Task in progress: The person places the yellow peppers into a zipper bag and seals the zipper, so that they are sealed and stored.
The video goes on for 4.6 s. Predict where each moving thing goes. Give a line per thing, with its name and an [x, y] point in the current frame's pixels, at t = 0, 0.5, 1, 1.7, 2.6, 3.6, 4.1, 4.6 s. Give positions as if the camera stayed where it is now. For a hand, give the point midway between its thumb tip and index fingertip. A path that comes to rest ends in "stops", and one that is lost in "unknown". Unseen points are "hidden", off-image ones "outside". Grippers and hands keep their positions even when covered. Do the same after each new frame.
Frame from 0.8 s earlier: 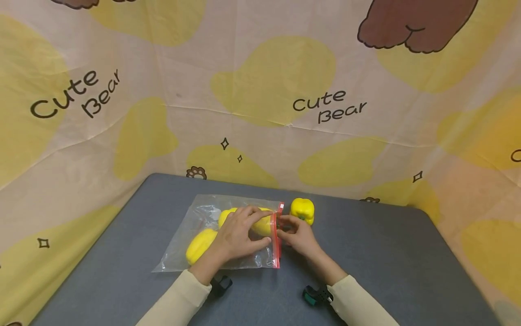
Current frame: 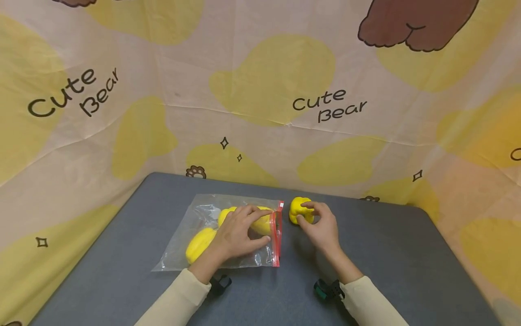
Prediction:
yellow bell pepper: [300, 211] [302, 211] [301, 212] [306, 219] [291, 238] [270, 236] [265, 238] [259, 238]
right hand: [297, 213] [299, 206] [298, 206] [306, 214] [295, 232] [274, 234] [275, 233] [268, 234]

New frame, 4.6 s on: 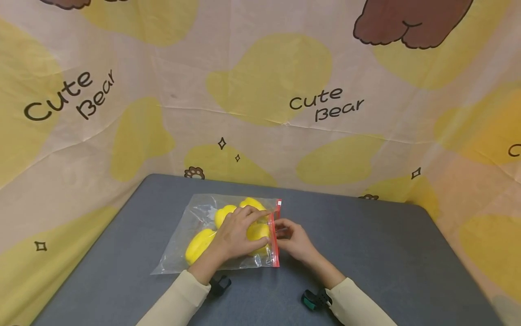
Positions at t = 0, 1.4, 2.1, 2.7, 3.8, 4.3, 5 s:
left hand: [267, 226] [265, 218] [265, 191] [270, 194] stops
right hand: [267, 234] [286, 208] [277, 204] [275, 203] [272, 203] [271, 206] [272, 221]

